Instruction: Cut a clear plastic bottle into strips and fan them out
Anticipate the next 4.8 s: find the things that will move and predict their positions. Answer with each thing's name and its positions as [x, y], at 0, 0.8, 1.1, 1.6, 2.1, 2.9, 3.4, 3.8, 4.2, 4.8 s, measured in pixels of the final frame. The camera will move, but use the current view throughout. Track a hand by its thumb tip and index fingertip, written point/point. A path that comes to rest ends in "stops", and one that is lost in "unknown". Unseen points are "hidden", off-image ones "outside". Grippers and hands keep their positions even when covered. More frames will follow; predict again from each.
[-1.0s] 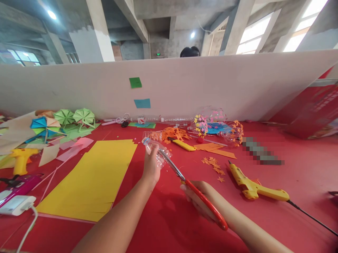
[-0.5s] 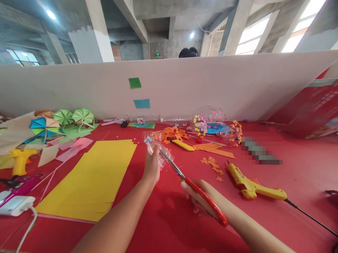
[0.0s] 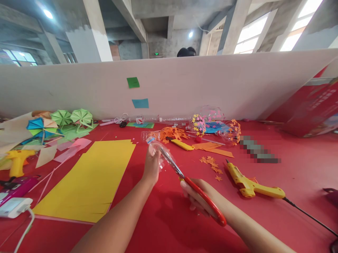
left hand: [161, 147]/[159, 146] [164, 148]/[162, 147] [168, 149]/[165, 146] [167, 149]/[164, 146] [168, 151]/[163, 145] [151, 142]/[156, 145] [151, 146]/[152, 146] [152, 147]/[151, 146] [154, 145]/[153, 145] [158, 145]/[155, 146]
right hand: [177, 181]/[189, 196] [177, 180]/[191, 196] [179, 178]/[193, 195] [176, 180]/[194, 194] [178, 178]/[193, 195] [178, 177]/[192, 191] [181, 186]/[200, 192] [182, 189]/[203, 196] [181, 189]/[198, 198] [179, 189]/[198, 201]

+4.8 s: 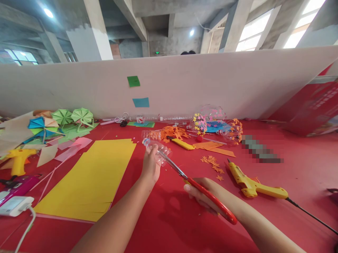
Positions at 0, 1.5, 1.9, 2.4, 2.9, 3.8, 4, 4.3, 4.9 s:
clear plastic bottle top: [156, 150] [158, 149] [157, 149] [160, 151] [163, 152] stops
left hand: [158, 145]/[156, 146] [159, 146]/[156, 145] [158, 146]/[156, 146] [162, 147]/[158, 146] [164, 148]/[159, 143] [165, 148]/[161, 142] [165, 147]/[161, 142] [168, 149]/[165, 142] [168, 149]/[164, 143]
right hand: [180, 188]/[199, 201] [177, 182]/[191, 196] [174, 183]/[190, 197] [178, 179]/[189, 195] [180, 177]/[187, 194] [182, 175]/[190, 194] [183, 175]/[190, 194] [183, 174]/[190, 194] [180, 176]/[192, 195]

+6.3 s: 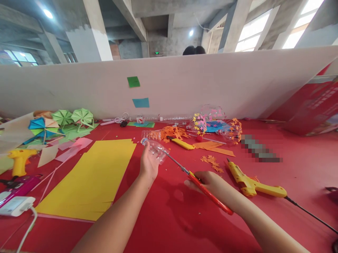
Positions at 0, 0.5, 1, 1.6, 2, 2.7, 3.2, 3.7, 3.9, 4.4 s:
red-handled scissors: [191, 174] [193, 173] [190, 173] [187, 178] stops
left hand: [149, 141]/[152, 144] [147, 146]/[148, 146] [150, 144]/[151, 145] [154, 144]/[152, 144] [153, 144]/[151, 145] [152, 144]/[150, 146] [156, 143]/[153, 144] [155, 143]/[152, 144] [153, 143]/[152, 144] [157, 145]/[155, 144]
right hand: [183, 185]/[202, 189] [186, 183]/[205, 186] [183, 179]/[196, 192] [179, 185]/[193, 197] [179, 184]/[193, 197] [176, 185]/[193, 198] [177, 182]/[192, 197] [176, 182]/[191, 196] [177, 181]/[190, 197] [178, 180]/[189, 198]

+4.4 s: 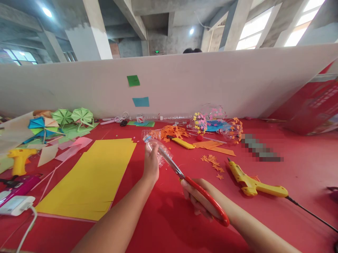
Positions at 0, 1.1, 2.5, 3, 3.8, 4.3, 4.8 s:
red-handled scissors: [185, 178] [185, 177] [188, 175] [188, 174] [190, 174] stops
left hand: [157, 144]/[155, 144] [159, 145]/[157, 142] [167, 147]/[163, 141] [168, 147]/[164, 142] [156, 146]/[155, 143] [153, 144]/[153, 143] [150, 144]/[151, 143]
right hand: [178, 179]/[189, 198] [178, 178]/[191, 198] [182, 175]/[194, 194] [178, 176]/[196, 193] [182, 180]/[198, 188] [181, 184]/[200, 190] [184, 181]/[200, 192]

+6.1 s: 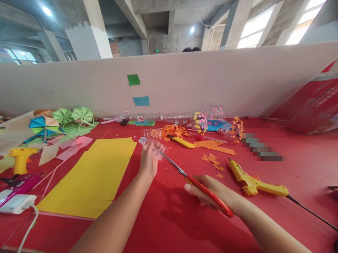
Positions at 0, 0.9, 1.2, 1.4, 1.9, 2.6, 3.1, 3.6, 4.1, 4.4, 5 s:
clear plastic bottle top: [153, 147] [152, 147] [151, 147] [154, 146] [156, 146] [159, 149] [160, 148] [163, 150] [163, 151] [163, 151] [155, 148]
left hand: [153, 142]/[152, 142] [152, 142]/[149, 143] [152, 142]/[150, 142] [154, 142]/[152, 142] [154, 142]/[152, 142] [158, 144]/[158, 142] [160, 144]/[159, 143] [163, 146]/[162, 143] [167, 147]/[165, 145] [168, 148]/[165, 143] [158, 144]/[155, 143]
right hand: [180, 189]/[198, 195] [180, 183]/[195, 196] [178, 184]/[193, 196] [179, 181]/[194, 197] [178, 181]/[193, 196] [179, 178]/[192, 194] [179, 178]/[194, 194] [177, 177]/[196, 192] [181, 174]/[196, 192] [179, 177]/[195, 193] [181, 177]/[194, 192]

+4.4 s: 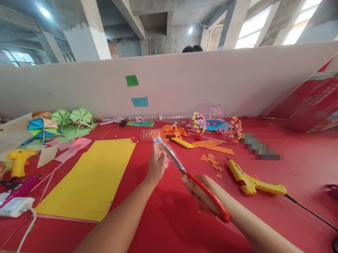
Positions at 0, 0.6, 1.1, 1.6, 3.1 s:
clear plastic bottle top: [162, 151] [154, 148] [159, 150] [153, 147] [150, 142]
red-handled scissors: [187, 174] [187, 174] [189, 171] [187, 174] [181, 163]
left hand: [167, 148]/[164, 144] [157, 144]/[153, 144] [160, 146]/[156, 141] [154, 142]/[151, 141] [152, 139]/[150, 138]
right hand: [177, 177]/[194, 194] [179, 178]/[193, 192] [179, 177]/[197, 184] [179, 185]/[198, 190] [175, 170]/[186, 180]

